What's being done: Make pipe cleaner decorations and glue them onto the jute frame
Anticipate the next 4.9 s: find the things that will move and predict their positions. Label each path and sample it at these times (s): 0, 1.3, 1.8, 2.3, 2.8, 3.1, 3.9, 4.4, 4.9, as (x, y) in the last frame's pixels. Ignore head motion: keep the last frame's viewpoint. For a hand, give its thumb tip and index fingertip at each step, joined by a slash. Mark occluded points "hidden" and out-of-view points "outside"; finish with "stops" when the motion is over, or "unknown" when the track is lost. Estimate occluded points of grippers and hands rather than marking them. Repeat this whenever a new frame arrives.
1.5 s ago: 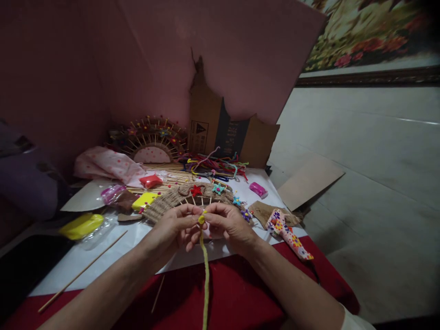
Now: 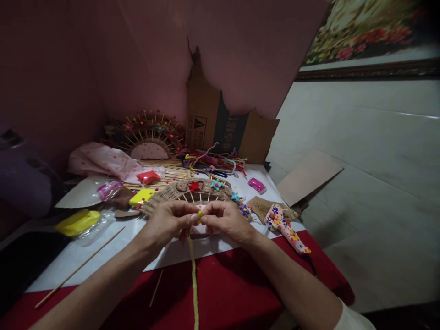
yellow pipe cleaner: (193, 262) (197, 262) (198, 263) (181, 260) (195, 258) (210, 256) (240, 250) (214, 257) (221, 257)
left hand: (206, 216)/(201, 216) (203, 212)/(199, 221) (204, 210)/(197, 213) (205, 216)/(199, 220) (202, 207)/(200, 214) (204, 209)/(204, 211) (203, 214)/(203, 212) (201, 207)/(200, 213) (205, 210)/(202, 221)
right hand: (198, 220)/(204, 221) (197, 219)/(203, 216) (198, 217)/(200, 216) (203, 209)/(206, 213) (201, 209)/(204, 213) (202, 208)/(204, 211) (204, 214)/(205, 216) (204, 213)/(205, 216) (204, 208)/(207, 210)

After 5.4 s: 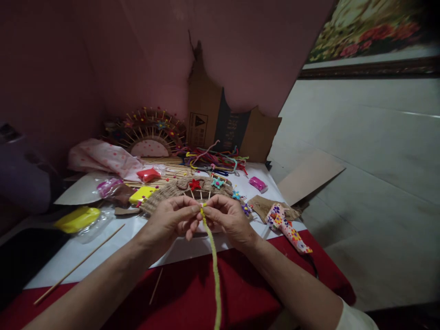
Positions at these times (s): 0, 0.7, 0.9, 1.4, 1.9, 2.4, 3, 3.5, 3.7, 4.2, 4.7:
yellow pipe cleaner: (214, 256) (222, 258) (230, 255) (212, 254) (216, 253) (220, 245) (200, 212) (201, 212) (201, 211) (204, 209) (205, 205)
left hand: (204, 206)/(201, 212) (205, 210)/(200, 212) (207, 214)/(203, 209) (201, 205)/(195, 207) (199, 207)/(193, 209) (195, 204)/(191, 205) (203, 212)/(196, 211) (205, 214)/(198, 214) (205, 213)/(198, 213) (207, 208)/(202, 207) (207, 208)/(207, 221)
right hand: (204, 208)/(206, 211) (204, 209)/(206, 211) (205, 209)/(207, 211) (198, 214)/(202, 221) (199, 215)/(201, 217) (203, 214)/(200, 215) (207, 218)/(200, 222) (207, 220)/(197, 223) (205, 220)/(198, 223) (205, 208)/(206, 212) (208, 203)/(209, 209)

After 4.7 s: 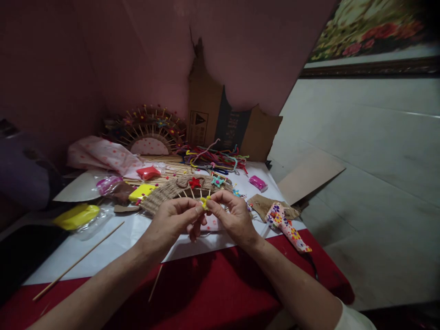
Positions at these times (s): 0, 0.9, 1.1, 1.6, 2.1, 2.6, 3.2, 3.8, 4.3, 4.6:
left hand: (207, 205)/(206, 219) (206, 209)/(205, 219) (203, 211)/(203, 221) (202, 215)/(200, 227) (205, 215)/(204, 220) (195, 213)/(197, 224) (207, 207)/(201, 220) (208, 207)/(200, 222) (203, 200)/(199, 216) (201, 198)/(202, 209)
right hand: (208, 201)/(208, 207) (207, 204)/(211, 196) (204, 209)/(211, 198) (209, 206)/(221, 201) (210, 200)/(221, 196) (206, 203)/(212, 195) (205, 203)/(206, 209) (204, 206)/(204, 210) (207, 200)/(206, 203) (207, 201)/(209, 209)

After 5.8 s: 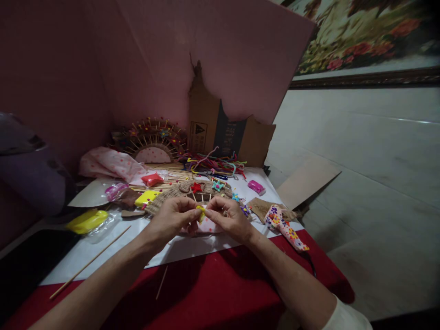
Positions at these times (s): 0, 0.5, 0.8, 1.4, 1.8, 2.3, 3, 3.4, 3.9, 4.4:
yellow pipe cleaner: (201, 212) (201, 214) (199, 206) (205, 198) (207, 198) (213, 196) (188, 206) (187, 205) (192, 203) (197, 197)
left hand: (208, 210)/(204, 215) (208, 215)/(202, 223) (203, 207)/(200, 208) (204, 207)/(198, 218) (205, 208)/(202, 217) (209, 212)/(202, 224) (208, 217)/(200, 230) (208, 215)/(200, 227) (208, 217)/(202, 228) (208, 211)/(200, 221)

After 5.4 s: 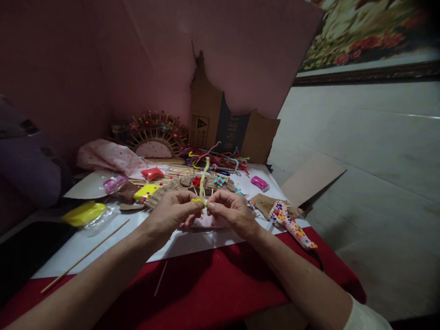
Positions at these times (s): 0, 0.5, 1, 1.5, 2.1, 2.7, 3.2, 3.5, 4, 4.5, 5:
yellow pipe cleaner: (201, 188) (197, 190) (195, 189) (192, 192) (189, 191) (191, 192) stops
right hand: (207, 205)/(209, 208) (206, 204)/(209, 209) (205, 205)/(208, 205) (205, 207)/(209, 207) (206, 206)/(208, 208) (212, 209)/(205, 209) (216, 202)/(212, 210) (211, 203)/(213, 212) (208, 202)/(210, 213) (208, 207)/(207, 208) (212, 211)/(206, 215)

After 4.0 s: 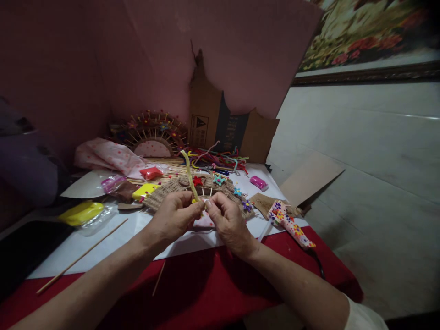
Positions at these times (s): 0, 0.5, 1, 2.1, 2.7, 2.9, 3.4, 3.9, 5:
yellow pipe cleaner: (192, 188) (191, 189) (193, 190) (206, 182) (202, 203) (202, 204) (198, 198) (202, 220) (204, 216)
right hand: (207, 201)/(209, 212) (206, 206)/(206, 207) (211, 210)/(205, 215) (213, 205)/(211, 208) (214, 207)/(201, 198) (212, 204)/(206, 203) (214, 202)/(212, 204) (206, 205)/(204, 197) (213, 198)/(208, 203)

